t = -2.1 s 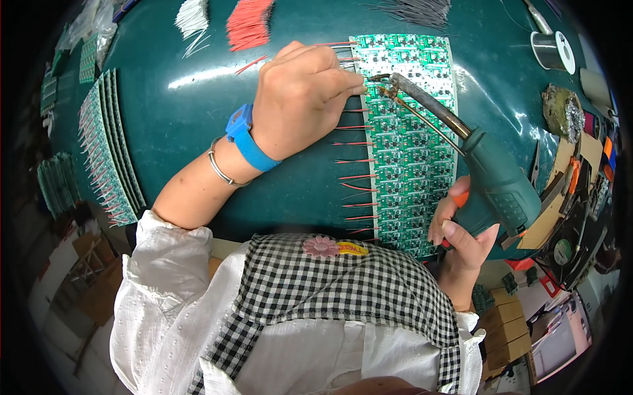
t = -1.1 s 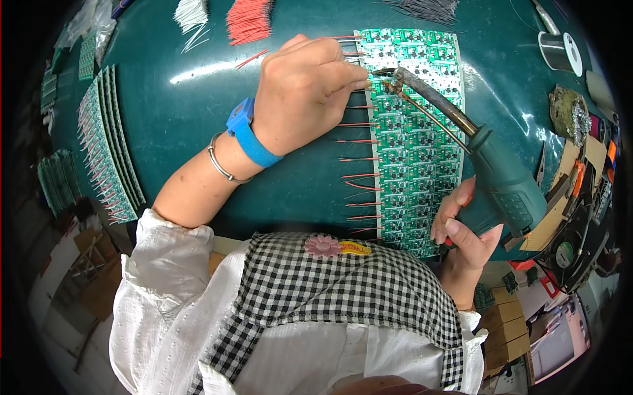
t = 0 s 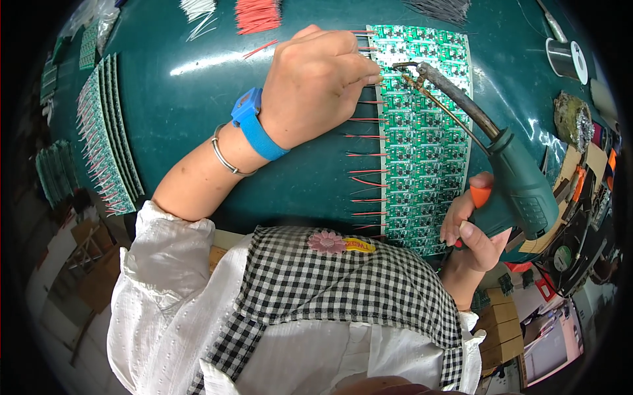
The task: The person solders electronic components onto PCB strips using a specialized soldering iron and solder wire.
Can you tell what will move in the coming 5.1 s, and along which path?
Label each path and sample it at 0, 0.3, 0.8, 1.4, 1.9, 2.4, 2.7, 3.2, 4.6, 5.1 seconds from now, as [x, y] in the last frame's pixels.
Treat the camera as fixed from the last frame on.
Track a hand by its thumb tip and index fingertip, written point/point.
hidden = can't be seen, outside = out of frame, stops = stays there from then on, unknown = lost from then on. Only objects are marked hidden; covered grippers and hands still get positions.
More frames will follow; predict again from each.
green soldering gun: [510, 168] [518, 179] [499, 185] [490, 180] [502, 182] [509, 193] [500, 201] [492, 197] [503, 206] [491, 211]
left hand: [367, 73]/[379, 71] [364, 72]/[371, 73] [369, 89]/[378, 85] [371, 88]/[380, 86] [371, 88]/[380, 86] [367, 87]/[374, 87] [366, 105]/[380, 106] [367, 105]/[381, 103] [365, 105]/[376, 109] [367, 123]/[384, 124]
right hand: [466, 223]/[476, 172] [473, 231]/[484, 182] [454, 235]/[464, 193] [445, 231]/[459, 195] [459, 231]/[470, 181] [466, 239]/[478, 192] [457, 245]/[470, 201] [447, 244]/[458, 210] [461, 250]/[473, 200] [447, 255]/[460, 214]

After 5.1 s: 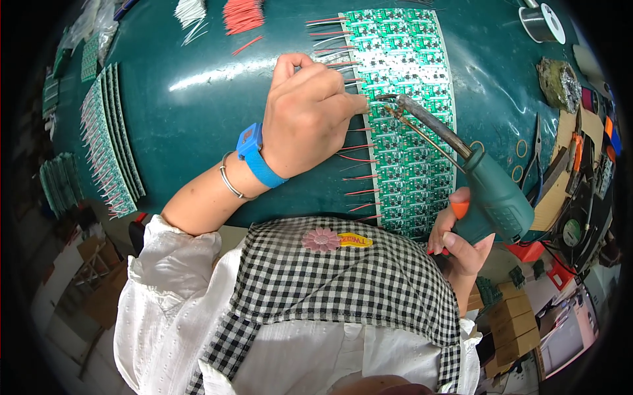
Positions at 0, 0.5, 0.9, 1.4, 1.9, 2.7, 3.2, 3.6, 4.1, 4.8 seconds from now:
green soldering gun: [488, 183] [482, 179] [494, 180] [495, 183] [487, 194] [488, 193] [489, 192] [493, 190] [584, 228] [504, 214]
left hand: [349, 105]/[364, 103] [346, 106]/[358, 106] [348, 103]/[364, 102] [348, 103]/[365, 104] [347, 116]/[364, 116] unknown
right hand: [447, 233]/[455, 190] [442, 228]/[455, 199] [456, 231]/[463, 184] [457, 233]/[464, 185] [447, 243]/[456, 200] [447, 243]/[457, 207] [447, 242]/[457, 197] [454, 239]/[462, 193] [545, 249]/[568, 208] [462, 257]/[477, 210]

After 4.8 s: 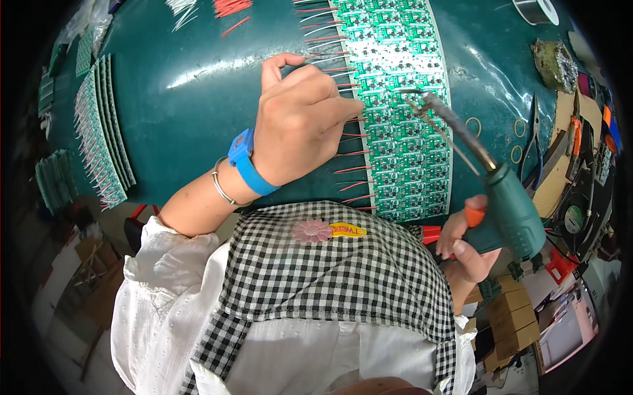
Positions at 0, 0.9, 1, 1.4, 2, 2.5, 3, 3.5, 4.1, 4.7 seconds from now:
green soldering gun: [507, 195] [482, 190] [480, 188] [495, 193] [496, 194] [485, 204] [479, 202] [480, 203] [490, 203] [482, 203]
left hand: [338, 108]/[358, 109] [345, 110]/[358, 111] [344, 110]/[359, 110] [344, 109]/[360, 111] [341, 110]/[357, 112] [342, 125]/[358, 126] stops
right hand: [464, 241]/[478, 191] [442, 238]/[450, 207] [440, 236]/[449, 207] [451, 241]/[459, 204] [453, 242]/[461, 199] [444, 245]/[454, 209] [438, 248]/[449, 216] [441, 248]/[451, 218] [448, 247]/[458, 214] [440, 245]/[451, 213]

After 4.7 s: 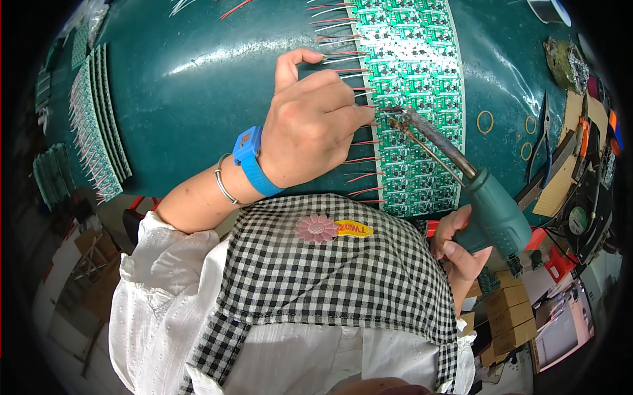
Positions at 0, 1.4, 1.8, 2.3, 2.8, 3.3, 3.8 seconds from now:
green soldering gun: [491, 200] [497, 200] [516, 202] [597, 198] [531, 208] [487, 214] [481, 210]
left hand: [352, 116]/[371, 116] [349, 116]/[368, 120] [352, 111]/[372, 115] [351, 113]/[357, 119] [353, 130]/[368, 134] [353, 128]/[372, 131] [354, 127]/[373, 130]
right hand: [447, 242]/[458, 209] [450, 244]/[461, 203] [468, 245]/[477, 195] [568, 195]/[584, 169] [489, 238]/[509, 195] [444, 250]/[458, 213] [441, 245]/[455, 221]

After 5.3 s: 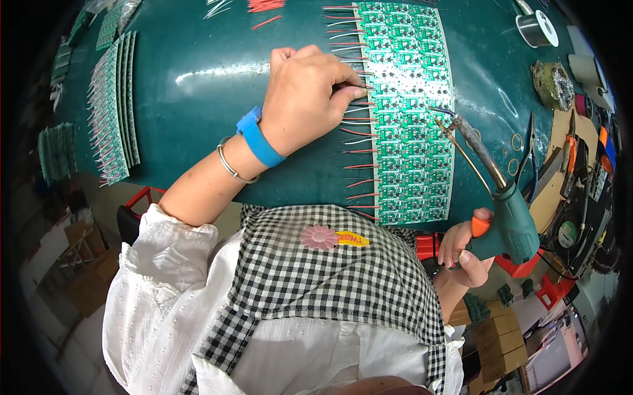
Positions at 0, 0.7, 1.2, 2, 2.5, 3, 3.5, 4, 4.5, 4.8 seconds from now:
green soldering gun: [512, 210] [500, 191] [482, 177] [478, 176] [485, 175] [567, 197] [581, 191] [567, 196] [553, 208] [549, 210]
small bunch of white wires: [218, 9] [218, 9] [218, 9] [218, 9] [218, 9] [218, 9] [218, 9] [231, 11] [230, 23] [233, 27]
left hand: [356, 86]/[354, 84] [360, 86]/[362, 87] [364, 88]/[359, 87] [364, 90]/[360, 92] [365, 87]/[358, 87] [359, 92]/[353, 92] [250, 56]/[248, 52] [234, 13]/[224, 13] [233, 24]/[224, 21] [228, 26]/[222, 26]
right hand: [466, 253]/[480, 203] [455, 238]/[466, 187] [437, 227]/[448, 182] [436, 225]/[447, 183] [441, 224]/[451, 188] [525, 232]/[540, 181] [547, 197]/[551, 182] [526, 215]/[543, 178] [508, 233]/[528, 193] [505, 237]/[524, 198]

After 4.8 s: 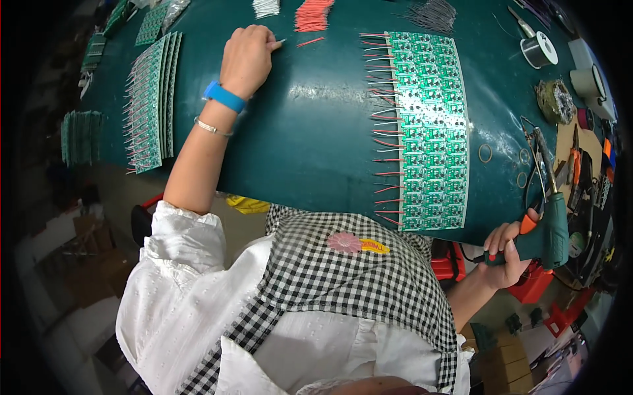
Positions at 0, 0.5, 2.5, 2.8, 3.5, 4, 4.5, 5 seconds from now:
green soldering gun: [554, 214] [547, 220] [499, 247] [493, 248] [498, 245] [497, 244] [495, 245] [501, 249]
small bunch of white wires: [280, 41] [327, 82] [410, 166] [411, 166] [412, 166] [413, 166] [413, 166] [400, 170]
left hand: [275, 40]/[269, 39] [322, 81]/[324, 77] [390, 165]/[407, 162] unknown
right hand: [515, 242]/[531, 207] [503, 249]/[522, 208] [454, 278]/[467, 254] [451, 280]/[465, 250] [456, 279]/[467, 248] [455, 278]/[465, 247] [456, 278]/[466, 246] [460, 281]/[470, 250]

